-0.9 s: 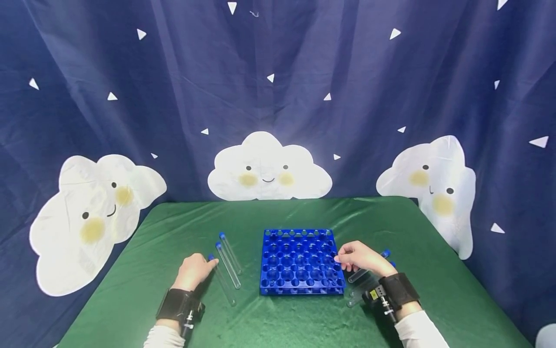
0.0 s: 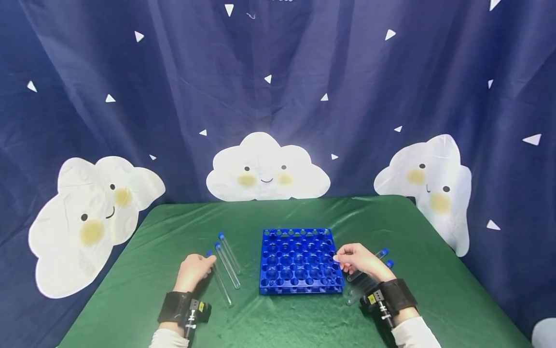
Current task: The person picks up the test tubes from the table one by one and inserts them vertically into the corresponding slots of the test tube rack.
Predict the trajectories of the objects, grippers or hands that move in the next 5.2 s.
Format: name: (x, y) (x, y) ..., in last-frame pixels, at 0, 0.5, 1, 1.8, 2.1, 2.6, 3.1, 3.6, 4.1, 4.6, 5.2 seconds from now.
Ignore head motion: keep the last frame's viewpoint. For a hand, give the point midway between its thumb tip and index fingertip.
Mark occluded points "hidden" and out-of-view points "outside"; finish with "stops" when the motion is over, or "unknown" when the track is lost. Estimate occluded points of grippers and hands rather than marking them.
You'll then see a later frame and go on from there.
clear test tube with blue cap: (220, 279) (218, 256) (223, 241) (256, 237) (260, 237) (264, 239) stops
left hand: (210, 266) (212, 242) (220, 226) (252, 222) (256, 225) (261, 230) (261, 233) (262, 233) (240, 237) (219, 252) (224, 254)

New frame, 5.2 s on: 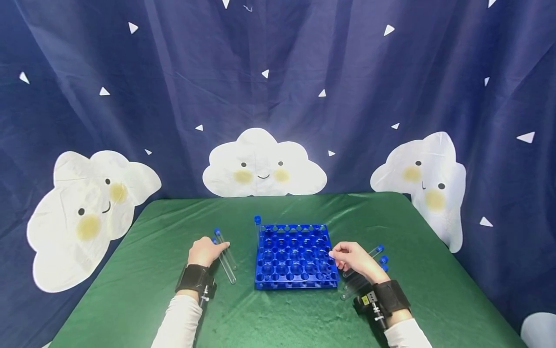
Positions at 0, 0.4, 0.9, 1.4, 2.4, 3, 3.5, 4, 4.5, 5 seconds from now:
clear test tube with blue cap: (224, 262) (224, 261) (222, 260) (225, 255) (250, 234) (269, 233) (273, 238) stops
left hand: (220, 250) (221, 250) (221, 249) (225, 238) (248, 221) (270, 226) stops

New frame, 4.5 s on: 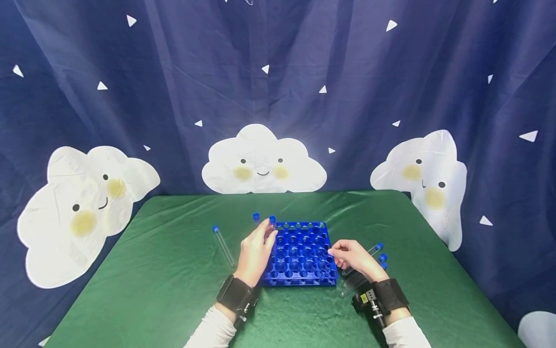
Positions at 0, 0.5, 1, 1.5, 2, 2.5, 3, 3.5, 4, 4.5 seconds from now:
clear test tube with blue cap: (225, 247) (225, 247) (225, 247) (225, 247) (225, 247) (225, 249) (223, 247) (233, 236) (244, 232) (265, 233)
left hand: (273, 227) (272, 224) (253, 210) (220, 207) (221, 237) (223, 245) (220, 244) (231, 233) (243, 228) (265, 230)

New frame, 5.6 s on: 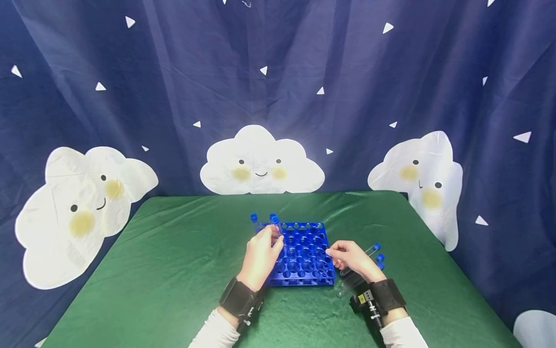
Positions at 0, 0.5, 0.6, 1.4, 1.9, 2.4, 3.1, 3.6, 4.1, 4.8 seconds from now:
left hand: (280, 235) (284, 236) (284, 236) (285, 237) (286, 236) (281, 238) (254, 259) (258, 267) stops
right hand: (329, 256) (329, 256) (329, 256) (329, 256) (328, 256) (329, 255) (328, 255) (328, 255) (329, 256) (360, 247)

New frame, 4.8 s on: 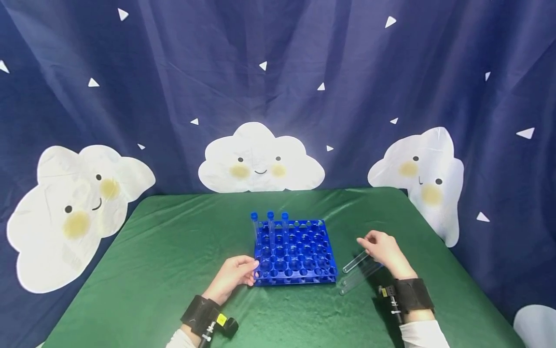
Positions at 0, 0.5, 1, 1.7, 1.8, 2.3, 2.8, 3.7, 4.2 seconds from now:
clear test tube with blue cap: (362, 277) (361, 277) (362, 278) (367, 282) (368, 281) (371, 277) (368, 258) (343, 230) (317, 229)
right hand: (361, 245) (378, 263) (376, 264) (374, 266) (374, 266) (375, 257) (376, 231) (351, 208) (320, 210)

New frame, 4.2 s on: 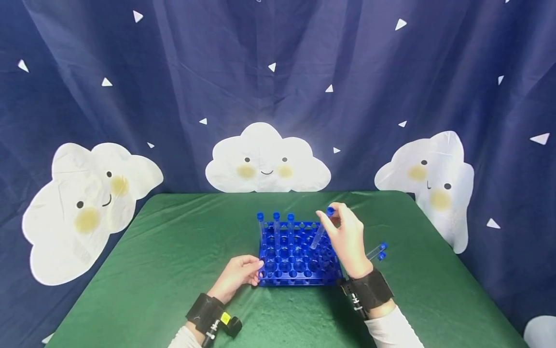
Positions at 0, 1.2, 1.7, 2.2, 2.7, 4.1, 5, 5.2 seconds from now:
clear test tube with blue cap: (321, 230) (306, 235) stops
right hand: (325, 212) (306, 219) (303, 218) (300, 217) (315, 211) (386, 251) stops

